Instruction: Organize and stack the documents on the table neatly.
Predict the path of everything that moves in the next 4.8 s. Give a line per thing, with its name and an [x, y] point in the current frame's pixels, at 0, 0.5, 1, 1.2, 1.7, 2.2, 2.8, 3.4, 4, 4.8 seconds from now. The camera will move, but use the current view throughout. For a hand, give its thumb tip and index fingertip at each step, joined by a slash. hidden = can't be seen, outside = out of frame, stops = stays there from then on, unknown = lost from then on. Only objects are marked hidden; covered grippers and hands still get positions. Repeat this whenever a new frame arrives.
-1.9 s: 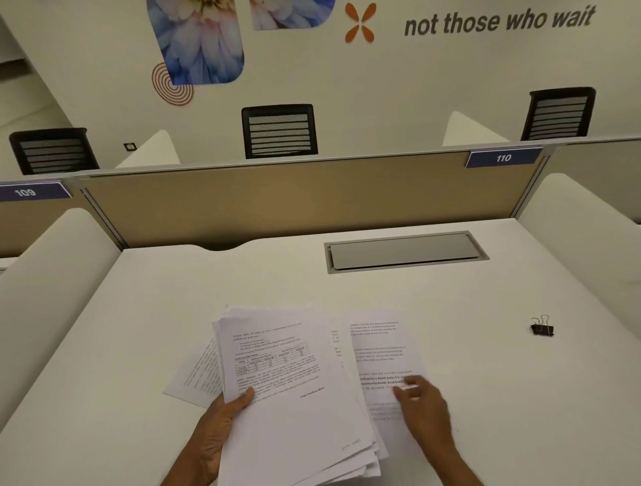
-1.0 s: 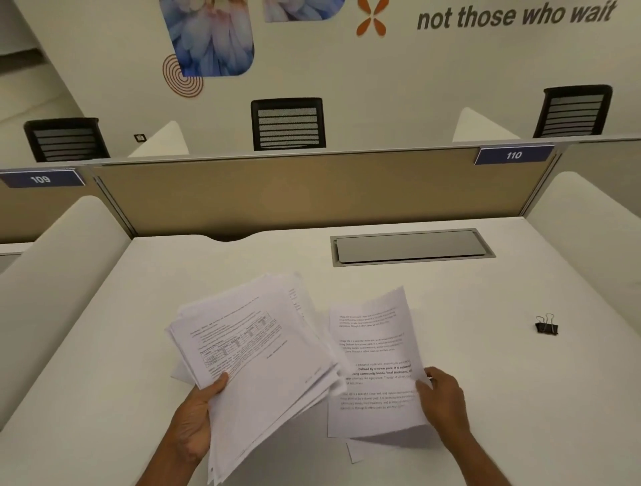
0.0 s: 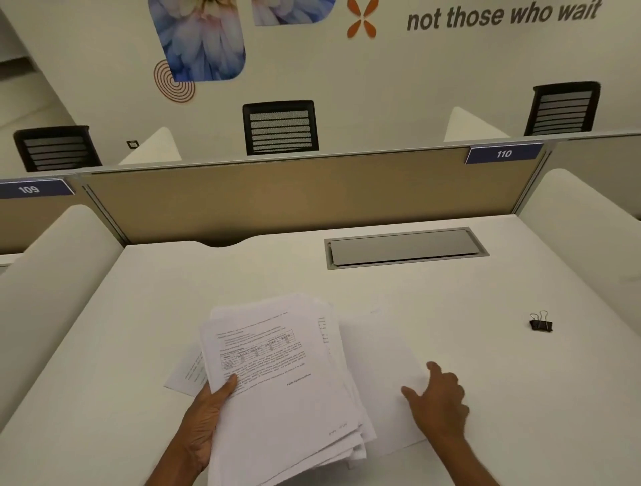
stack of printed documents: [283, 389] [277, 400] [282, 399] [271, 393] [242, 382] [268, 384] [280, 384] [283, 384] [269, 390] [147, 400]
blank white sheet: [384, 381] [363, 380] [365, 383] [364, 385] [366, 390] [378, 391] [271, 354] hidden hidden hidden
left hand: [238, 379]/[241, 365] [240, 401]/[237, 388] [239, 409]/[234, 393] [231, 413]/[226, 395] [208, 409]/[206, 390] [229, 407]/[228, 387] [237, 404]/[244, 389] [238, 398]/[248, 387] [221, 394]/[231, 379] [105, 418]/[105, 399]
right hand: [403, 388]/[428, 368] [395, 399]/[421, 383] [395, 400]/[417, 385] [399, 400]/[417, 389] [414, 385]/[420, 387] [416, 377]/[423, 372] [342, 374]/[340, 356] [330, 376]/[328, 360] [328, 354]/[310, 376] [230, 353]/[245, 341]

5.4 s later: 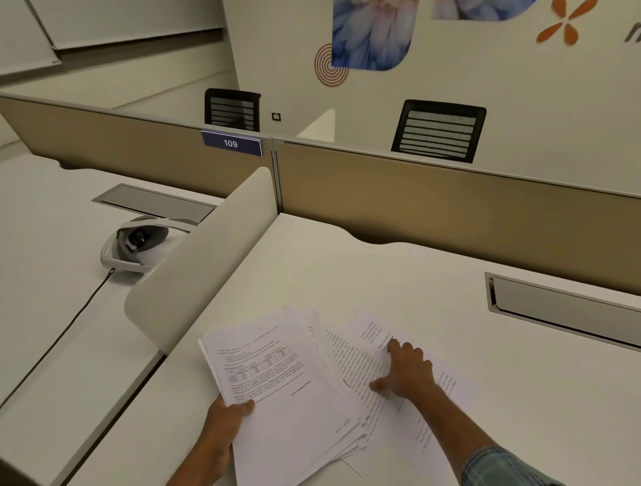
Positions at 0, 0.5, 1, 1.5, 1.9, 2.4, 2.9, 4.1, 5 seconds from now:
stack of printed documents: [285, 396] [289, 389] [315, 396] [298, 376] [291, 388] [292, 389] [289, 391] [297, 357] [434, 366]
densely printed sheet: [359, 381] [382, 395] hidden hidden hidden hidden hidden hidden hidden
sheet with short text blocks: hidden hidden [387, 372] [387, 372] [375, 366] [375, 367] [379, 380] hidden hidden
printed sheet with paragraphs: [421, 401] [421, 401] [421, 401] [421, 401] [421, 401] [421, 401] [421, 401] [422, 396] [617, 428]
left hand: [253, 405]/[248, 384] [265, 414]/[265, 397] [282, 408]/[277, 392] [270, 388]/[267, 370] [264, 405]/[256, 384] [270, 414]/[262, 397] [268, 414]/[263, 393] [278, 389]/[278, 367] [391, 406]/[378, 370]
right hand: [367, 385]/[389, 346] [399, 388]/[391, 386] [384, 420]/[378, 419] [397, 372]/[407, 348] [384, 384]/[398, 355] [384, 382]/[400, 346] [393, 373]/[388, 365] [428, 389]/[450, 363] [542, 429]/[533, 413]

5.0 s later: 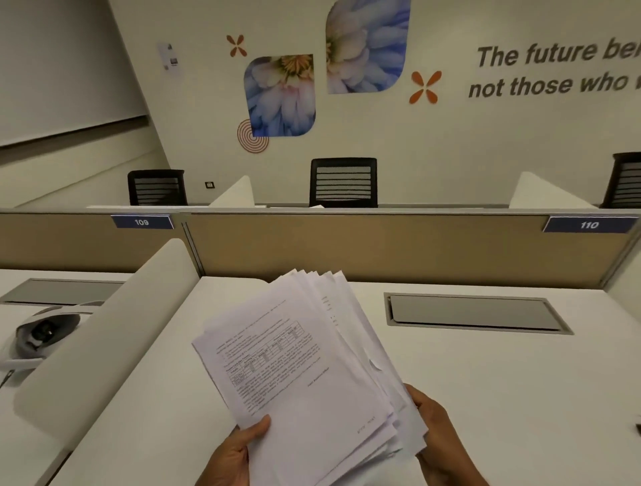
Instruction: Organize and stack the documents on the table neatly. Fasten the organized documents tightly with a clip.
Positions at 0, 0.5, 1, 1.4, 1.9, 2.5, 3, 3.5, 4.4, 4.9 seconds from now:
stack of printed documents: [309, 381] [380, 378] [384, 409] [387, 408] [401, 427] [374, 393] [380, 382] [362, 405] [365, 404] [369, 401]
left hand: [274, 427]/[272, 400] [343, 397]/[335, 372] [360, 423]/[348, 396] [353, 407]/[345, 382] [374, 401]/[365, 377] [327, 386]/[324, 368] [300, 397]/[298, 378] [320, 420]/[309, 398] [318, 406]/[306, 383] [324, 409]/[317, 385]
right hand: [391, 409]/[379, 397] [441, 382]/[428, 374] [411, 433]/[417, 401] [415, 408]/[416, 386] [426, 391]/[427, 377] [445, 471]/[443, 447] [431, 414]/[435, 395] [405, 421]/[409, 397] [415, 417]/[421, 400] [417, 411]/[422, 401]

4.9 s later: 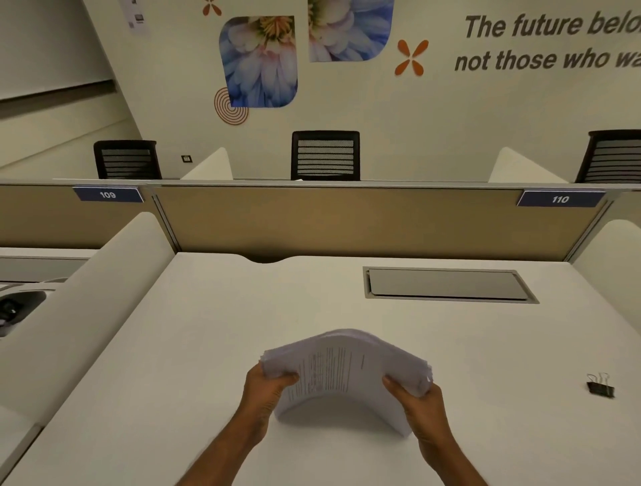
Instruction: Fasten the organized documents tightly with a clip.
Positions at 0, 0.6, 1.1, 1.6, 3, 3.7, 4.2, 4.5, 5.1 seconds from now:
stack of printed documents: [343, 369] [354, 364] [347, 363] [359, 359] [397, 375] [462, 384] [494, 396] [494, 394] [492, 408]
black binder clip: [600, 389] [600, 389] [600, 389] [600, 389] [600, 389] [600, 389] [602, 386] [603, 389] [595, 363]
left hand: [298, 378]/[292, 355] [301, 373]/[301, 355] [308, 386]/[300, 357] [311, 373]/[305, 352] [362, 376]/[356, 357] [435, 367]/[427, 352] [474, 367]/[465, 357] [477, 362]/[468, 353] [480, 371]/[469, 363]
right hand: [387, 377]/[393, 368] [396, 381]/[403, 370] [387, 386]/[392, 366] [399, 378]/[406, 366] [427, 431]/[435, 400] [520, 414]/[506, 401] [601, 380]/[600, 375] [605, 380]/[601, 380] [595, 361]/[591, 362]

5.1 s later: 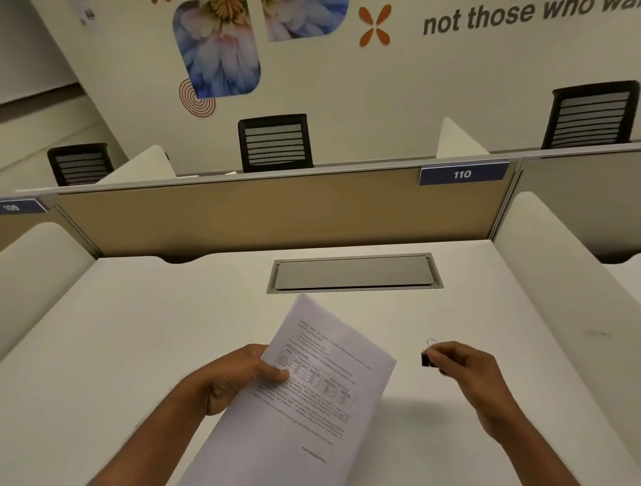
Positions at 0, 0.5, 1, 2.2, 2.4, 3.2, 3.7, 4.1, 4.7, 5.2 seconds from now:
stack of printed documents: [298, 413] [278, 394] [269, 403] [257, 422] [261, 420] [247, 430] [245, 447] [252, 456] [250, 457] [280, 405]
black binder clip: [430, 358] [363, 326] [287, 370] [254, 390] [251, 387] [256, 390] [261, 326] [266, 354] [286, 363] [294, 311]
left hand: [290, 375]/[295, 365] [267, 365]/[274, 356] [266, 372]/[271, 359] [252, 391]/[255, 379] [251, 388]/[251, 375] [249, 401]/[256, 381] [240, 422]/[262, 391] [244, 423]/[273, 390] [256, 406]/[280, 387] [279, 362]/[296, 338]
right hand: [429, 355]/[425, 357] [364, 312]/[357, 312] [282, 352]/[278, 363] [251, 374]/[250, 384] [249, 369]/[248, 367] [248, 374]/[253, 371] [258, 317]/[260, 306] [264, 343]/[262, 336] [279, 347]/[284, 344] [331, 322]/[325, 336]

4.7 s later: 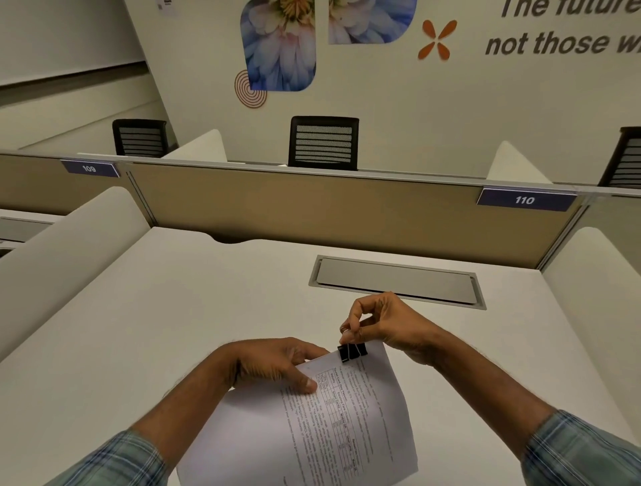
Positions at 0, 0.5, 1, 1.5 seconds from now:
stack of printed documents: [311, 431] [340, 389] [442, 370] [523, 393]
black binder clip: [352, 351] [361, 304] [393, 290] [459, 322]
left hand: [321, 385]/[339, 373] [343, 349]/[357, 330] [405, 331]/[408, 317] [462, 375]/[466, 351]
right hand: [345, 335]/[353, 333] [400, 321]/[386, 333] [482, 385]/[482, 377] [566, 396]/[573, 385]

